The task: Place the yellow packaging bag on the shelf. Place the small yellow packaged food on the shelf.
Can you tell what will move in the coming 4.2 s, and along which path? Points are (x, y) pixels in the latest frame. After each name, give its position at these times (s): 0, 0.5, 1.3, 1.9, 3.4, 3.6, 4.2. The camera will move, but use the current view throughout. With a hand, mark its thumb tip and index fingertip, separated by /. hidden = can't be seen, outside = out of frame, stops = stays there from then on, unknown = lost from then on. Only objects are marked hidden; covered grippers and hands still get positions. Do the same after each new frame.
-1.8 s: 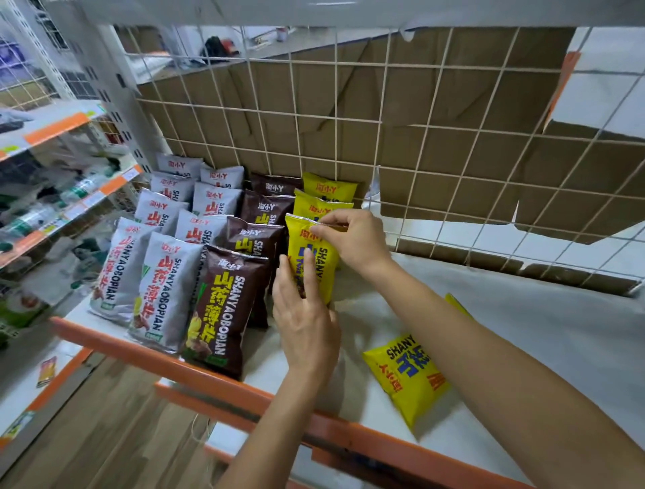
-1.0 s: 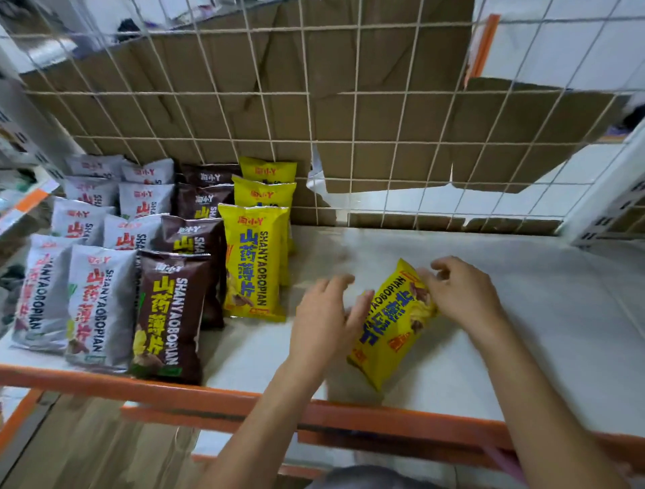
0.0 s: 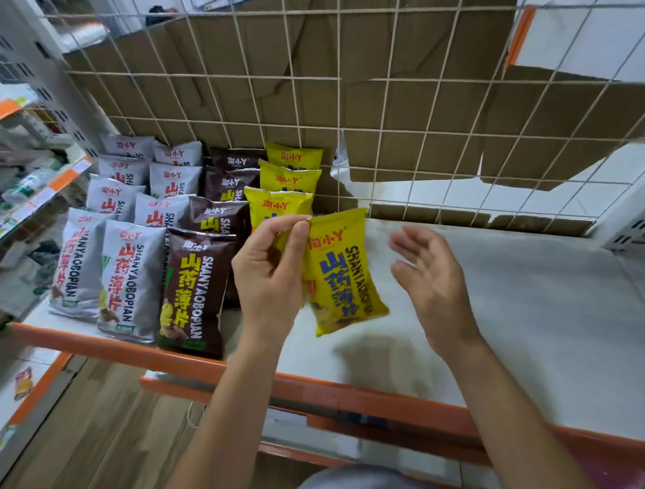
large yellow chip bag: (338, 272) (296, 272) (271, 268) (262, 286) stops
left hand: (301, 222)/(311, 224) (305, 273)/(268, 240) (291, 295)/(258, 253) (345, 248)/(347, 213) outside outside outside
right hand: (390, 265)/(399, 230) (301, 237)/(302, 235) (279, 218)/(294, 231) (423, 254)/(419, 255) outside outside outside

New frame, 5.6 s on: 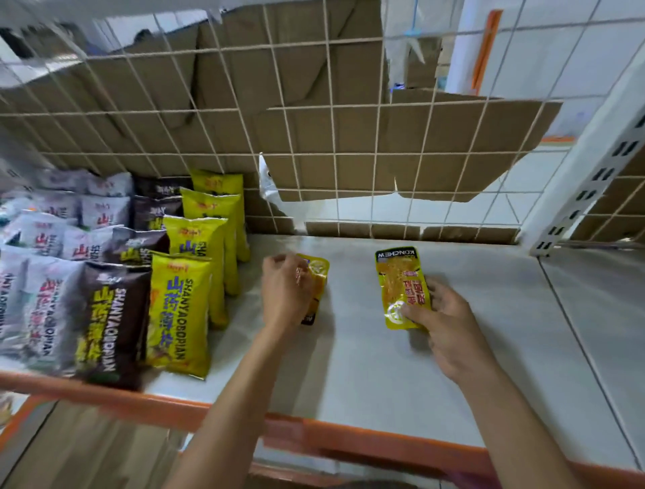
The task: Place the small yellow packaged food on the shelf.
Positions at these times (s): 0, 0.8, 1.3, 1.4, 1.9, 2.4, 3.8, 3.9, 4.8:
small yellow snack packet: (313, 287) (296, 246) (280, 254) stops
small yellow snack packet: (402, 287) (365, 275) (299, 255) (285, 254) (280, 253) (282, 250) hidden hidden hidden
left hand: (304, 276)/(304, 264) (296, 250)/(281, 229) (309, 290)/(298, 258) (298, 283)/(282, 254) (290, 269)/(278, 251) (295, 261)/(283, 248) outside outside outside
right hand: (397, 311)/(403, 279) (364, 299)/(382, 267) (310, 244)/(304, 242) (307, 241)/(297, 237) (304, 250)/(290, 241) (310, 248)/(296, 231) outside outside outside

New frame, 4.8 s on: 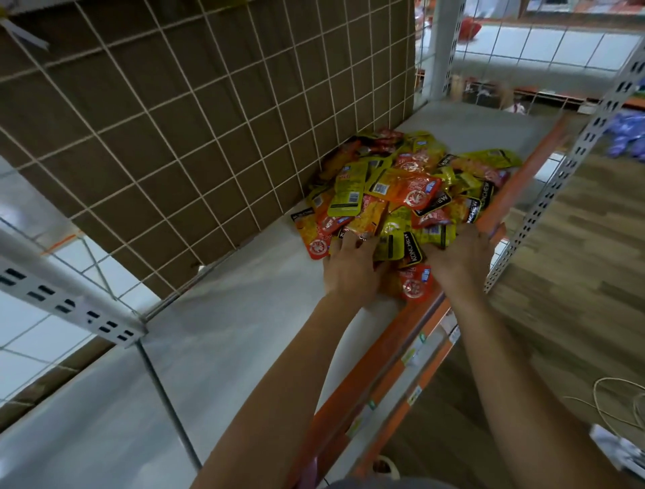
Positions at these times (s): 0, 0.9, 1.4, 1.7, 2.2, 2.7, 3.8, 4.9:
small yellow snack packet: (388, 245) (197, 307) outside outside outside outside outside outside
small yellow snack packet: (435, 237) (256, 303) outside outside outside outside outside outside
left hand: (384, 257)/(373, 231) (195, 335)/(162, 317) outside/(10, 481) outside outside outside outside outside
right hand: (424, 243)/(452, 235) (281, 303)/(267, 302) outside/(19, 463) outside outside outside outside outside

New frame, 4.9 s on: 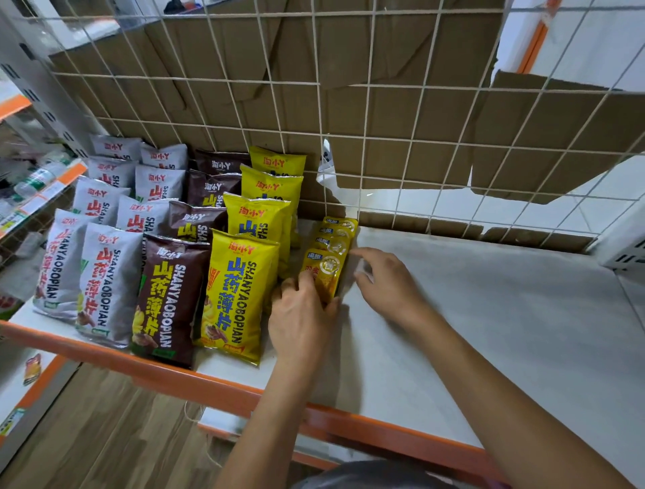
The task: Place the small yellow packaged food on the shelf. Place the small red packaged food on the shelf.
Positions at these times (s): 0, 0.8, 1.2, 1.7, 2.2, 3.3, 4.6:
small red snack packet: hidden outside outside outside outside outside (640, 306)
left hand: (339, 296)/(307, 275) (564, 295)/(563, 271) outside outside outside outside outside
right hand: (355, 271)/(349, 248) outside outside outside outside outside outside

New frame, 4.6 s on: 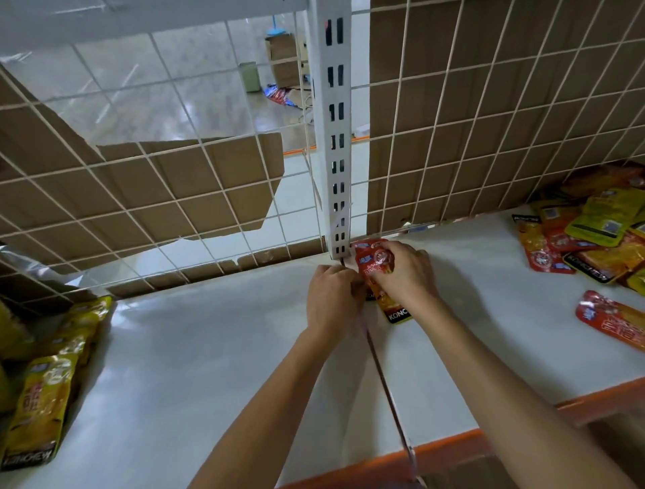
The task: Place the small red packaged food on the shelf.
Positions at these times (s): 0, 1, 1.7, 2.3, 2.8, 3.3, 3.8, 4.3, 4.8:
small red snack packet: (365, 282) (371, 256) stops
small red snack packet: (613, 319) (613, 319) (613, 319) (600, 321) (596, 311) (626, 309) (505, 307) (415, 274) (405, 302)
small red snack packet: (540, 244) (540, 244) (540, 244) (543, 239) (541, 235) (542, 237) (422, 271) (376, 333) (367, 327)
left hand: (363, 280)/(363, 276) (359, 293)/(365, 284) (462, 287)/(460, 267) (563, 257)/(522, 226) (563, 262)/(521, 223) (551, 257)/(532, 252) (416, 228)/(405, 228) (384, 271)/(395, 282) (371, 267)/(368, 264)
right hand: (370, 265)/(383, 240) (371, 261)/(387, 235) (579, 325)/(590, 308) (618, 336)/outside (610, 333)/outside outside (525, 275)/(530, 265) (436, 266)/(438, 263) (405, 281)/(407, 286)

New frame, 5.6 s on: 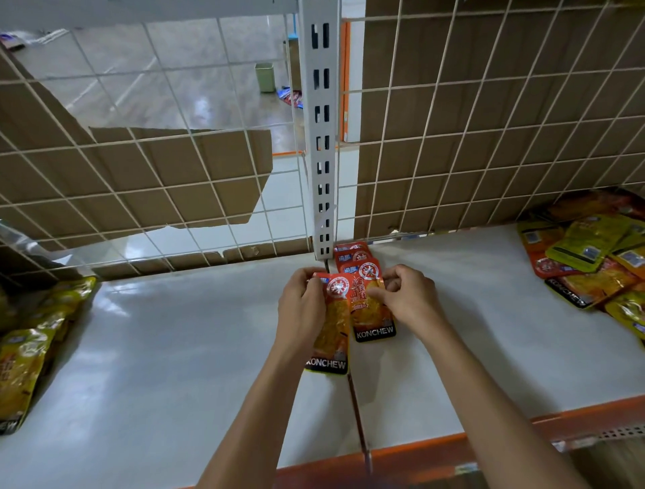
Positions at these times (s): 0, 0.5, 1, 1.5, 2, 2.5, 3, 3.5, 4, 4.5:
small red snack packet: (368, 300) (359, 273) stops
small red snack packet: (331, 323) (368, 310) (371, 322) (370, 324) (377, 330) stops
small red snack packet: (593, 282) (593, 282) (593, 282) (593, 282) (593, 282) (593, 282) (599, 284) (570, 271) (488, 299) (374, 302)
small red snack packet: (632, 262) (632, 262) (632, 262) (632, 262) (632, 262) (632, 262) (627, 269) (625, 270) (562, 295) (444, 319)
left hand: (316, 273)/(326, 269) (342, 273)/(344, 273) (349, 292)/(341, 276) (346, 299)/(343, 280) (356, 296)/(346, 274) (482, 313)/(485, 296) (605, 305)/(578, 271) (561, 271)/(564, 269) (494, 284)/(474, 252) (345, 288)/(346, 292)
right hand: (366, 286)/(380, 275) (367, 289)/(370, 281) (374, 303)/(387, 295) (372, 302)/(385, 293) (417, 309)/(422, 297) (598, 342)/(608, 326) outside outside (629, 270)/(636, 274) (464, 287)/(462, 269)

